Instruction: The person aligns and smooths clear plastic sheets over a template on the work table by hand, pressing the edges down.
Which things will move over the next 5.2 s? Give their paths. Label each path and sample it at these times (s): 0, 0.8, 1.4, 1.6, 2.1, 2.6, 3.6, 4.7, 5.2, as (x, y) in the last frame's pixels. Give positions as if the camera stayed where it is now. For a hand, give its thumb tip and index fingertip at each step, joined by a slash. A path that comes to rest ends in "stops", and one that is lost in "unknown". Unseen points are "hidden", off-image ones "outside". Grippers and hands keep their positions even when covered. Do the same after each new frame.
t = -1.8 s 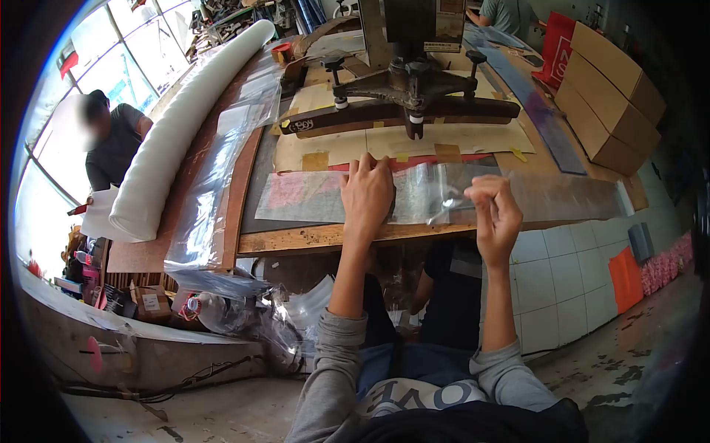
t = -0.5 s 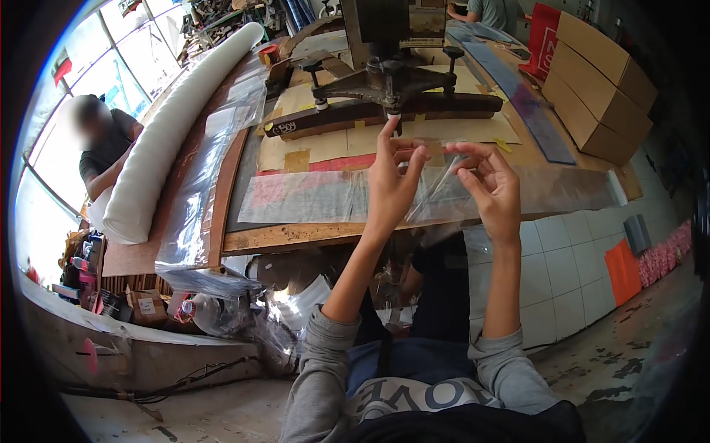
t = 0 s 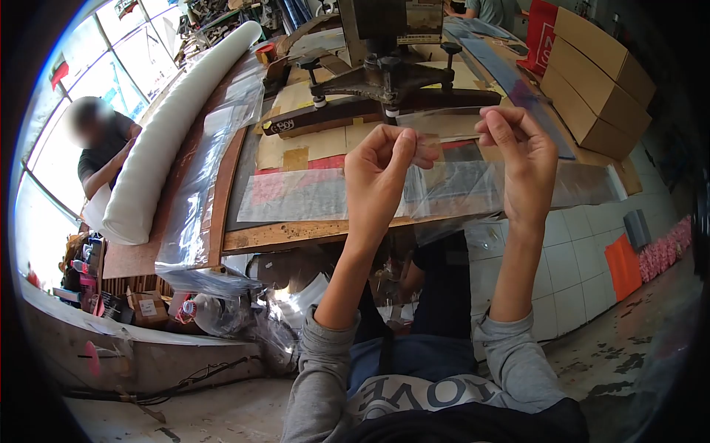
clear plastic sheet: (455, 161) (454, 188) (434, 202) (433, 196) (434, 203) hidden hidden hidden hidden
clear plastic sheet: hidden hidden hidden hidden hidden (357, 198) (441, 158) (427, 201) (410, 187)
left hand: (409, 131)/(419, 141) (400, 173)/(407, 161) (410, 185)/(400, 156) (409, 184)/(399, 157) (412, 181)/(397, 164) (290, 204)/(270, 195) (266, 199)/(261, 204) (424, 221)/(406, 180) (387, 178)/(382, 159)
right hand: (490, 113)/(480, 112) (496, 142)/(479, 150) (416, 166)/(420, 162) (415, 170)/(413, 157) (414, 171)/(415, 161) (413, 172)/(415, 165) (478, 106)/(470, 110) (455, 177)/(444, 170) (426, 148)/(420, 148)

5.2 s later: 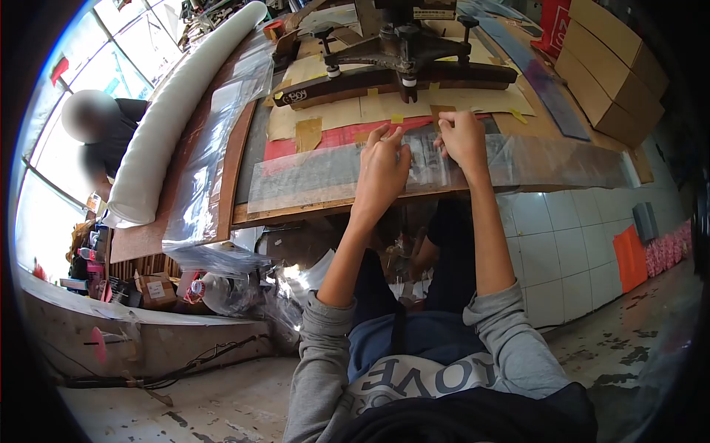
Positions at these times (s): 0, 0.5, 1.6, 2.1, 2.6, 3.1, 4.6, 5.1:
clear plastic sheet: (427, 157) (424, 158) (413, 155) (415, 154) stops
left hand: (405, 147)/(399, 128) (396, 143)/(398, 126) (389, 132)/(392, 122) (390, 133)/(394, 119) (391, 132)/(396, 119) (389, 134)/(396, 120) (389, 137)/(398, 124) (384, 130)/(387, 115)
right hand: (444, 119)/(437, 119) (440, 118)/(436, 132) (429, 118)/(428, 121) (429, 115)/(426, 115) stops

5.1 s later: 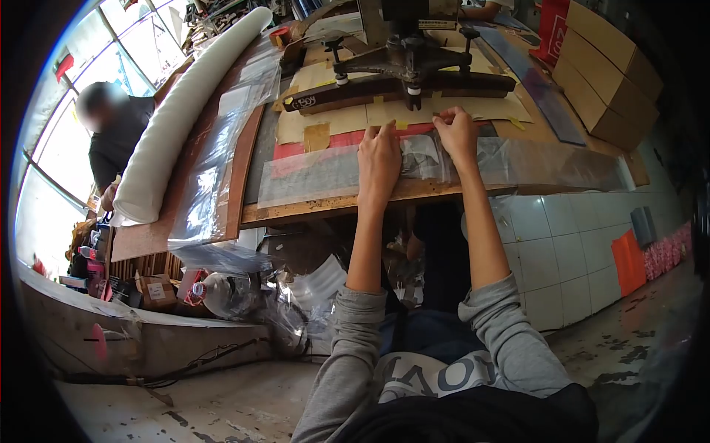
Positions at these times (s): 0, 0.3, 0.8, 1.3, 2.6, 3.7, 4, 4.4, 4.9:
clear plastic sheet: (424, 157) (425, 158) (445, 160) (446, 162) (431, 161) (425, 153) (426, 156) (433, 154) (433, 157)
left hand: (390, 135)/(393, 121) (395, 129)/(391, 120) (414, 159)/(418, 149) (414, 159)/(420, 149) (397, 136)/(390, 116) (394, 133)/(389, 112) (394, 130)/(389, 110) (416, 150)/(403, 126) (413, 146)/(400, 123)
right hand: (435, 118)/(442, 117) (434, 113)/(436, 110) (436, 116)/(441, 105) (432, 125)/(425, 108) (439, 128)/(435, 119) (439, 136)/(434, 122) (438, 134)/(432, 122) (439, 131)/(434, 121) (437, 126)/(432, 117)

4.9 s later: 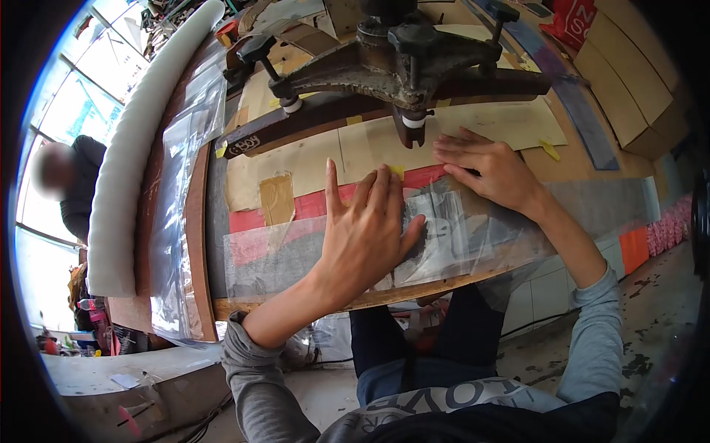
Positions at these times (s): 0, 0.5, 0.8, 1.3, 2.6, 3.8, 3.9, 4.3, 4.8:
left hand: (414, 215)/(394, 175) (412, 210)/(389, 172) (412, 209)/(388, 170) (409, 208)/(385, 170) (409, 199)/(387, 161) (412, 197)/(393, 163) stops
right hand: (449, 171)/(440, 153) (446, 168)/(436, 150) (447, 165)/(437, 149) (446, 164)/(434, 146) (448, 151)/(436, 135) (450, 148)/(435, 131) (450, 148)/(435, 131) (448, 148)/(434, 132) (452, 149)/(442, 133)

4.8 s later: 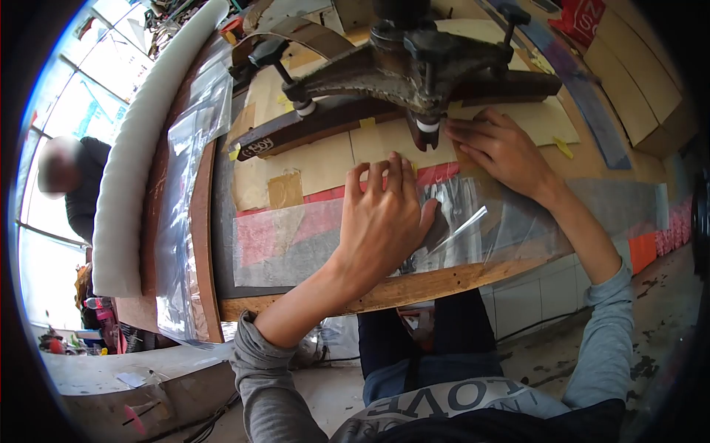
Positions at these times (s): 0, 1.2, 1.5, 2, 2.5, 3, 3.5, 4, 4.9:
clear plastic sheet: (455, 219) (458, 220) (456, 219) (457, 219) (477, 215) (468, 212) (472, 240) (578, 237) hidden
clear plastic sheet: hidden hidden hidden hidden hidden hidden hidden (423, 234) (438, 237)
right hand: (466, 148)/(455, 132) (471, 151)/(461, 136) (471, 150)/(460, 135) (471, 150)/(461, 136) (472, 149)/(461, 136) (463, 188)/(457, 163) (507, 255)/(484, 224) (623, 284)/(624, 294) (465, 204)/(466, 185)

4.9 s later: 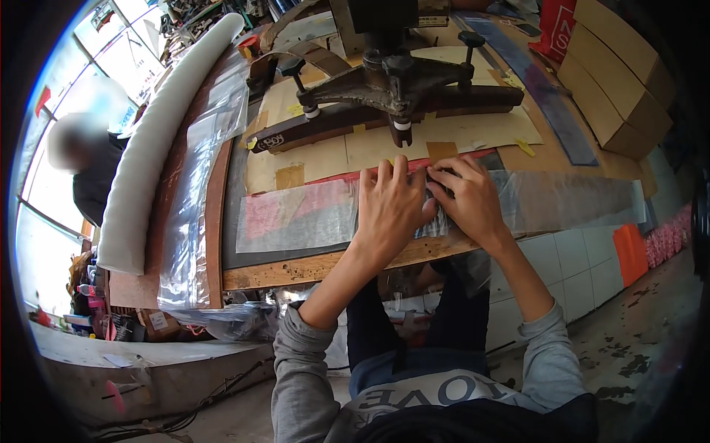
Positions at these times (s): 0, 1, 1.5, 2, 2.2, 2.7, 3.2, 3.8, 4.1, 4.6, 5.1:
clear plastic sheet: (410, 210) (407, 208) (409, 208) (408, 213) (402, 213) (373, 219) (369, 215) (504, 203) (495, 204) (466, 235) (426, 211)
left hand: (424, 200)/(417, 171) (429, 200)/(421, 171) (429, 200)/(422, 172) (427, 193)/(412, 170) (403, 201)/(384, 178) (299, 220)/(272, 219) (240, 194)/(263, 213) (284, 236)/(270, 213) (414, 241)/(393, 203) (457, 246)/(447, 221) (387, 201)/(390, 186)
right hand: (434, 187)/(434, 172) (435, 184)/(437, 174) (433, 178)/(436, 168) (432, 179)/(435, 171) (435, 180)/(438, 174) (426, 179)/(430, 168) (301, 222)/(298, 223) (613, 168)/(612, 159) (569, 136)/(550, 100) (462, 182)/(461, 162) (429, 160)/(428, 155)

